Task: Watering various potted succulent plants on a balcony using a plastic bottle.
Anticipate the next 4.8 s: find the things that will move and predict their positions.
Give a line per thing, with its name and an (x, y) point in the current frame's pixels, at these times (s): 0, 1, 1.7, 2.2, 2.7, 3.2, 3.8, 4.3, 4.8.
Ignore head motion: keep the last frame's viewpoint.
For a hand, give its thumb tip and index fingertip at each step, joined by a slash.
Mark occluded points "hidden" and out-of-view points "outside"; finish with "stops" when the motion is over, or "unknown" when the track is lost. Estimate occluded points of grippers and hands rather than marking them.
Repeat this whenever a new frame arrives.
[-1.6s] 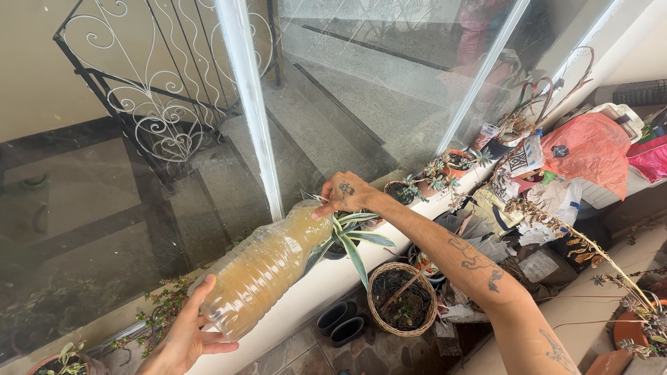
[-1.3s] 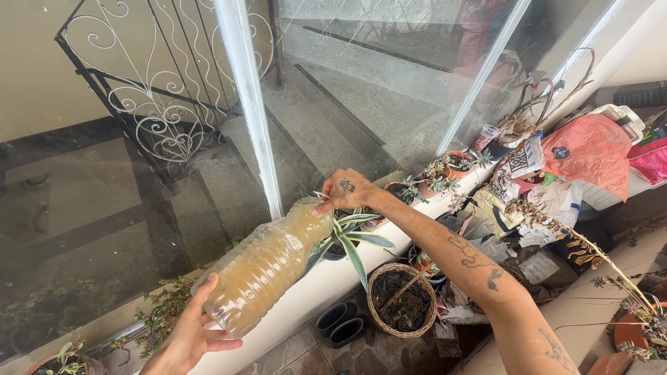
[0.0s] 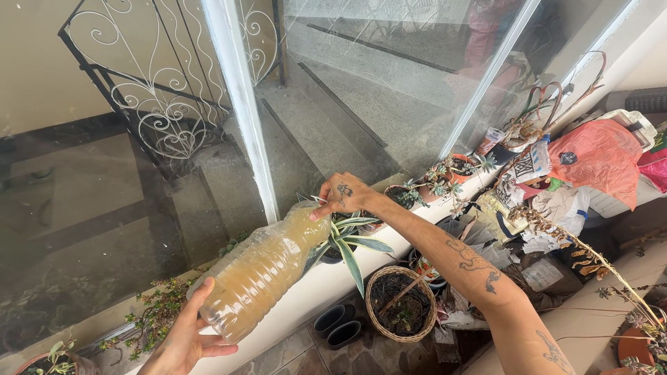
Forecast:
large clear plastic bottle: (263, 272) (267, 277) (305, 282) (295, 284) (289, 286) (286, 287) (284, 290) (279, 292) (255, 330)
left hand: (208, 277)/(212, 292) (216, 285)/(224, 291) (260, 283)/(273, 299) (247, 289)/(254, 306) (241, 288)/(249, 306) (237, 294)/(248, 307) (235, 295)/(242, 310) (227, 308)/(233, 317) (199, 343)/(213, 344)
right hand: (313, 222)/(328, 206) (320, 226)/(336, 211) (355, 229)/(367, 216) (344, 236)/(358, 223) (338, 237)/(353, 223) (333, 234)/(346, 219) (331, 237)/(345, 220) (325, 236)/(341, 217) (309, 262)/(327, 249)

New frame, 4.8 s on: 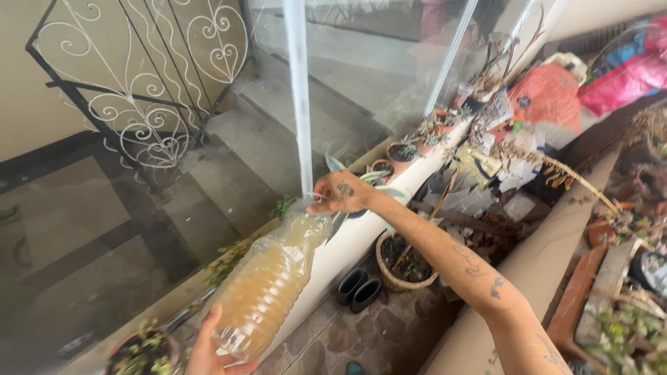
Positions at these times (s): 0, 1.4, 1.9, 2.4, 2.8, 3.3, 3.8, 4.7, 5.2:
large clear plastic bottle: (268, 286) (270, 334) (298, 334) (293, 326) (285, 311) (276, 304) (274, 303) stops
right hand: (309, 215)/(322, 204) (303, 260)/(314, 241) (320, 267)/(321, 249) (322, 251)/(319, 236) (312, 243)/(312, 233) (305, 239)/(308, 231) stops

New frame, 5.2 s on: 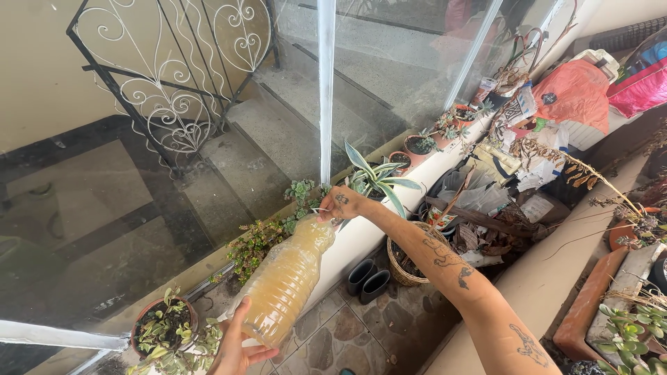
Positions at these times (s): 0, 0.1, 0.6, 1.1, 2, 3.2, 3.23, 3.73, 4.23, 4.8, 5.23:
large clear plastic bottle: (283, 280) (283, 280) (287, 283) (281, 297) (268, 301) hidden hidden hidden (260, 313) (250, 298) (245, 292)
left hand: (245, 298)/(249, 311) (245, 297)/(246, 313) (247, 303)/(252, 313) (247, 323)/(254, 325) (225, 332)/(228, 338) unknown
right hand: (318, 223)/(322, 215) (318, 223)/(322, 216) (319, 223)/(322, 215) (313, 231)/(318, 219) (301, 234)/(305, 226) (329, 232)/(329, 228) (327, 242)/(328, 236) (315, 263)/(317, 250) (314, 239)/(316, 223) (294, 216)/(298, 203) (289, 215)/(291, 205)

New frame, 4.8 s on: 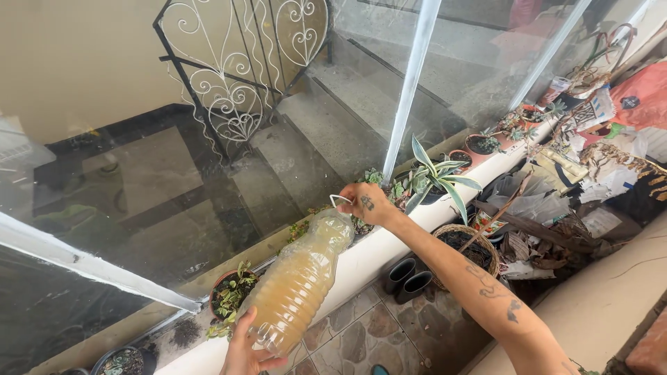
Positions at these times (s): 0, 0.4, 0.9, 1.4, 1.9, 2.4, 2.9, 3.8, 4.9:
large clear plastic bottle: (298, 283) (294, 277) (289, 273) (286, 270) (284, 263) (287, 266) (297, 270) (404, 374) outside
left hand: (252, 305)/(256, 311) (249, 294)/(245, 306) (242, 288)/(241, 296) (239, 283)/(238, 293) (239, 275)/(239, 287) (241, 285)/(243, 296) (249, 290)/(269, 286) (330, 323)/(360, 334) outside
right hand: (340, 209)/(344, 197) (336, 208)/(337, 200) (332, 207)/(334, 200) (330, 203)/(330, 197) (327, 196)/(328, 190) (328, 193)/(328, 188) (343, 192)/(350, 184) outside outside

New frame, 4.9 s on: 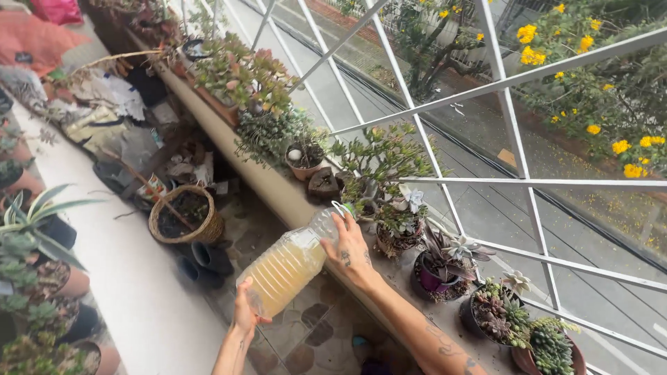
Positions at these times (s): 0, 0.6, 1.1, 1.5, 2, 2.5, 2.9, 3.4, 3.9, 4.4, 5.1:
large clear plastic bottle: (289, 266) (295, 229) (292, 226) (291, 230) (294, 243) (289, 255) (294, 272) (290, 288) (305, 289) (304, 283) (304, 271)
small terracotta pot with pale rosette succulent: (399, 231) (399, 231) (399, 231) (399, 231) (399, 231) (399, 231) (399, 231) (399, 231) (393, 219) (399, 213) (392, 206)
left hand: (247, 282)/(262, 280) (256, 231)/(254, 234) (251, 230)/(247, 234) (252, 234)/(254, 240) (248, 253)/(263, 258) (239, 272)/(260, 269) (241, 295)/(261, 288) (236, 311)/(255, 300) (249, 311)/(268, 302) (247, 303)/(265, 295) (248, 292)/(265, 284)
right hand: (324, 241)/(338, 211) (320, 221)/(344, 197) (318, 219)/(342, 195) (316, 221)/(341, 198) (317, 229)/(339, 198) (315, 238)/(328, 204) (330, 249)/(341, 221) (365, 254)/(376, 239) (384, 233)/(408, 223) (383, 225)/(410, 213) (375, 215)/(407, 203)

